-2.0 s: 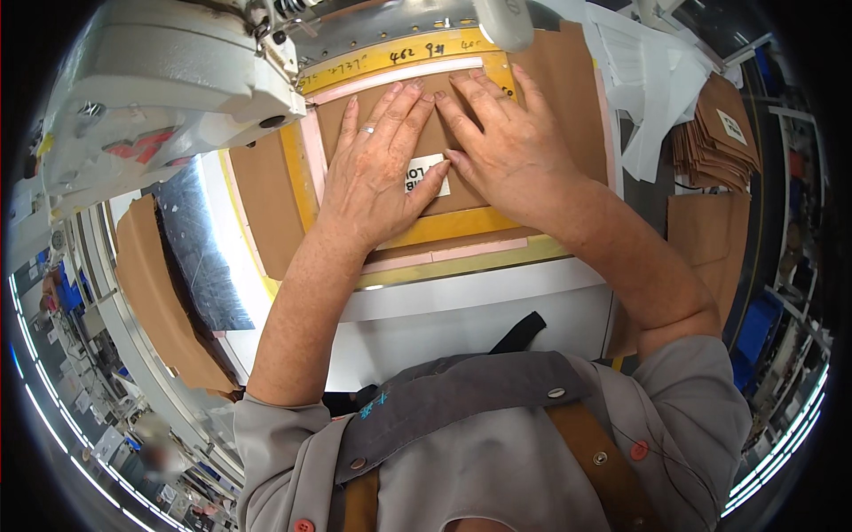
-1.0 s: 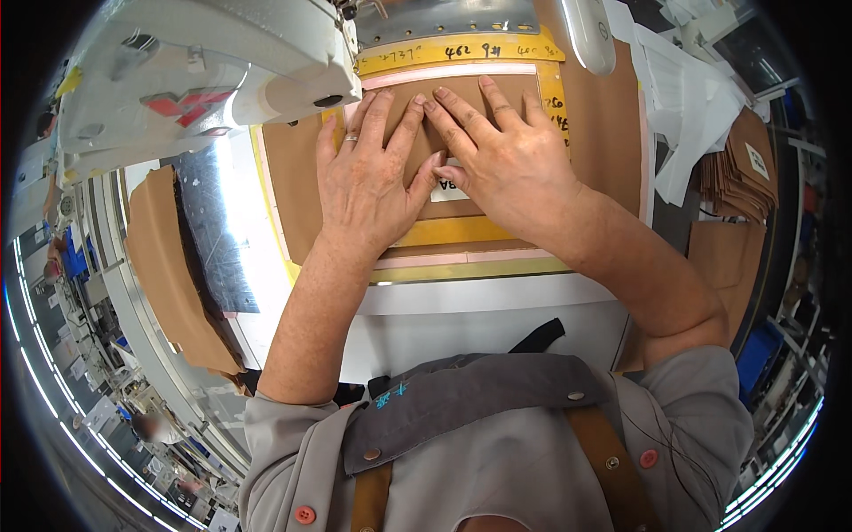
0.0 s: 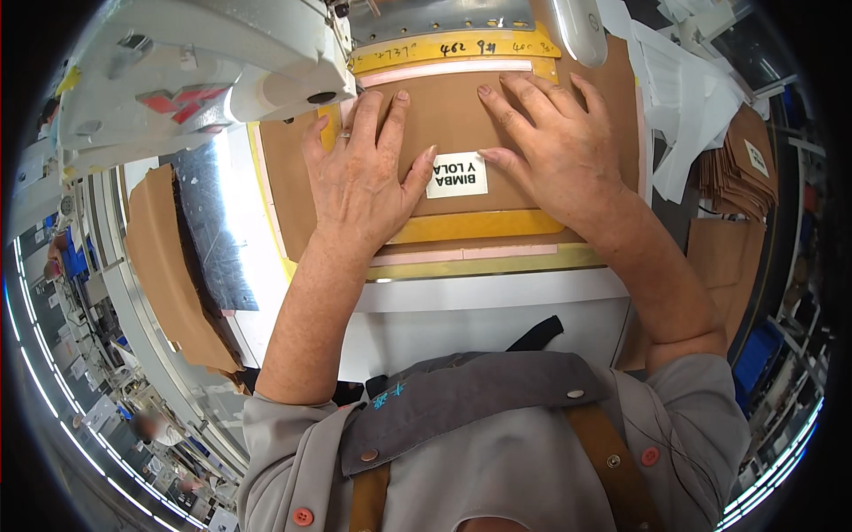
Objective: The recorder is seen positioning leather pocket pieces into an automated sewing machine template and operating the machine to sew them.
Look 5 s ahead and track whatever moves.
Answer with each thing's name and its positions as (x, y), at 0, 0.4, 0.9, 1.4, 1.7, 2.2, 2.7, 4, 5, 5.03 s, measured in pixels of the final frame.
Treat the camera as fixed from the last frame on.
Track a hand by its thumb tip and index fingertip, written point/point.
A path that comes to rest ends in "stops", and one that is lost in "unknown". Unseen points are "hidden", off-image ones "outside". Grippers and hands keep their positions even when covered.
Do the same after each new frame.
brown panel with labelled pocket: (450, 144) (435, 144) (413, 146) (390, 150) (383, 149) (369, 153) (352, 158) (329, 173) stops
left hand: (422, 154)/(401, 101) (405, 153)/(383, 103) (380, 158)/(360, 107) (395, 162)/(380, 100) (389, 161)/(374, 100) (391, 167)/(367, 106) (393, 173)/(370, 100) (374, 168)/(371, 115) stops
right hand: (490, 156)/(493, 96) (477, 161)/(481, 99) (467, 161)/(471, 99) (448, 163)/(453, 98) (429, 163)/(436, 98) (408, 164)/(413, 101) (391, 166)/(395, 105) (400, 163)/(388, 116) (407, 239)/(401, 203) (407, 240)/(401, 203)

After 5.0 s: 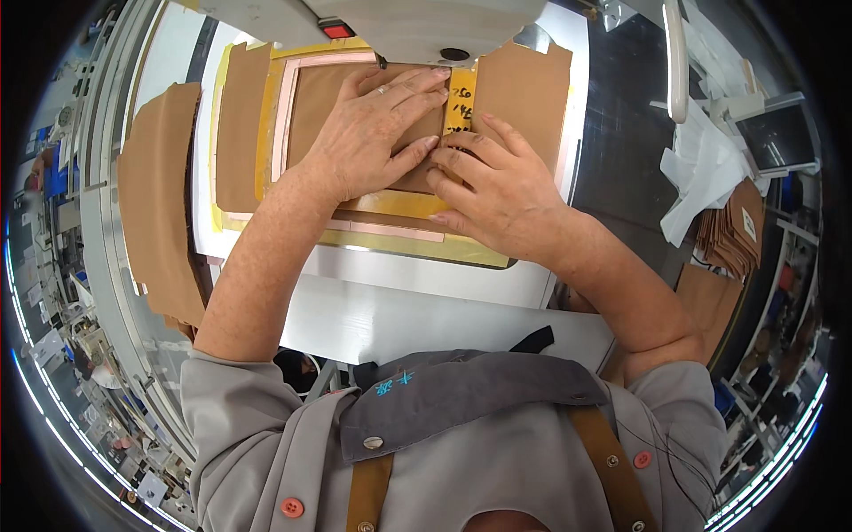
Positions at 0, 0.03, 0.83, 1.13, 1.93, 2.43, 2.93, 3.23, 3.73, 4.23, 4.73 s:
brown panel with labelled pocket: (379, 133) (378, 133) (380, 132) (380, 131) (386, 102) (385, 86) (387, 74) (387, 66) (393, 62) (393, 64) (385, 59)
left hand: (427, 137)/(441, 95) (427, 137)/(440, 95) (427, 140)/(436, 96) (426, 139)/(437, 95) (431, 111)/(440, 84) (432, 120)/(438, 84) (430, 151)/(437, 104) (426, 138)/(437, 96) (422, 112)/(428, 71) (398, 112)/(391, 75) (321, 234)/(279, 192)
right hand: (438, 219)/(443, 183) (438, 220)/(443, 182) (439, 223)/(437, 180) (439, 221)/(441, 181) (443, 191)/(446, 153) (450, 165)/(455, 125) (456, 140)/(461, 100) (459, 124)/(466, 85) (463, 100)/(469, 61) (462, 98)/(467, 58) (462, 94)/(465, 54)

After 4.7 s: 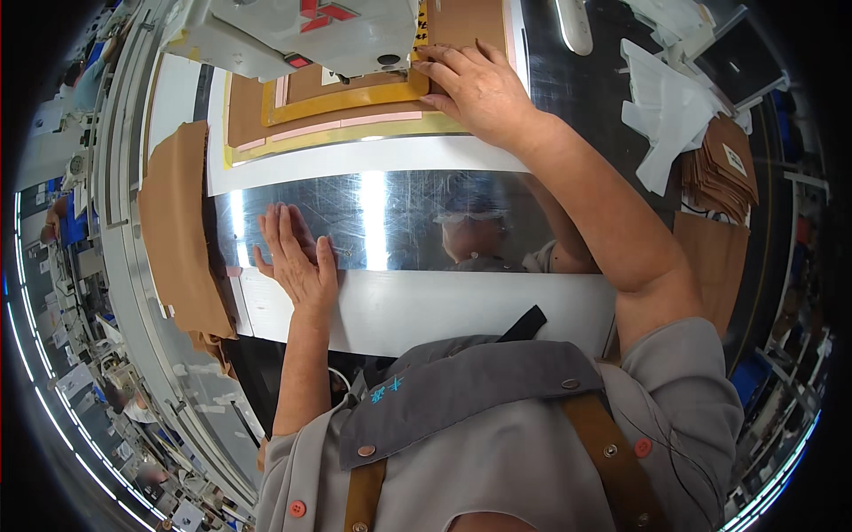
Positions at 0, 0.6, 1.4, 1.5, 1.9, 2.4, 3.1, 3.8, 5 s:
brown panel with labelled pocket: (354, 80) (404, 49) (460, 40) (461, 39) (465, 42) (437, 215) (437, 213) (689, 303) (692, 291)
left hand: (323, 236)/(283, 203) (323, 228)/(287, 193) (344, 161)/(319, 132) (346, 119)/(318, 96) (354, 100)/(345, 99) (334, 290)/(302, 272) (328, 276)/(317, 269) (595, 322)/(603, 261) (222, 290)/(211, 287)
right hand: (424, 97)/(420, 63) (512, 109)/(539, 71) (568, 86)/(577, 84) (569, 85)/(575, 86) (576, 93)/(574, 110) (575, 274)/(574, 280) (563, 261)/(572, 267) (745, 346)/(751, 342) (493, 295)/(486, 285)

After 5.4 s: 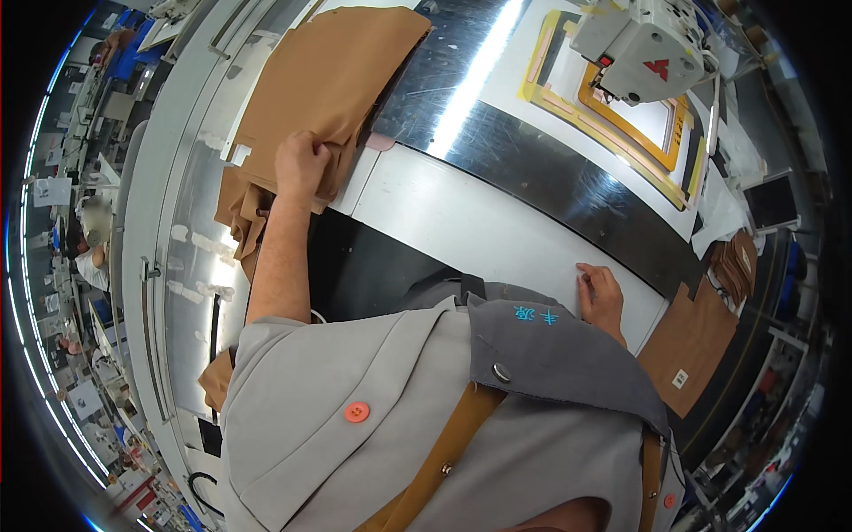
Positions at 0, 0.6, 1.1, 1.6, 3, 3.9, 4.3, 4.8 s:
white backing strip: hidden hidden (706, 228) (709, 233) (674, 245) (679, 239) (675, 241) (667, 241)
left hand: (320, 144)/(314, 143) (308, 145)/(305, 145) (374, 146)/(372, 142) (594, 216)/(596, 212) (672, 247)/(663, 244) (653, 238)/(645, 233) (652, 237)/(643, 234) (642, 239)/(636, 237)
right hand: (581, 281)/(580, 270) (625, 267)/(627, 265) (688, 249)/(693, 251) (702, 257)/(702, 260) (690, 233)/(675, 232) (696, 235)/(694, 238) (691, 240)/(686, 245) (683, 245)/(682, 238)

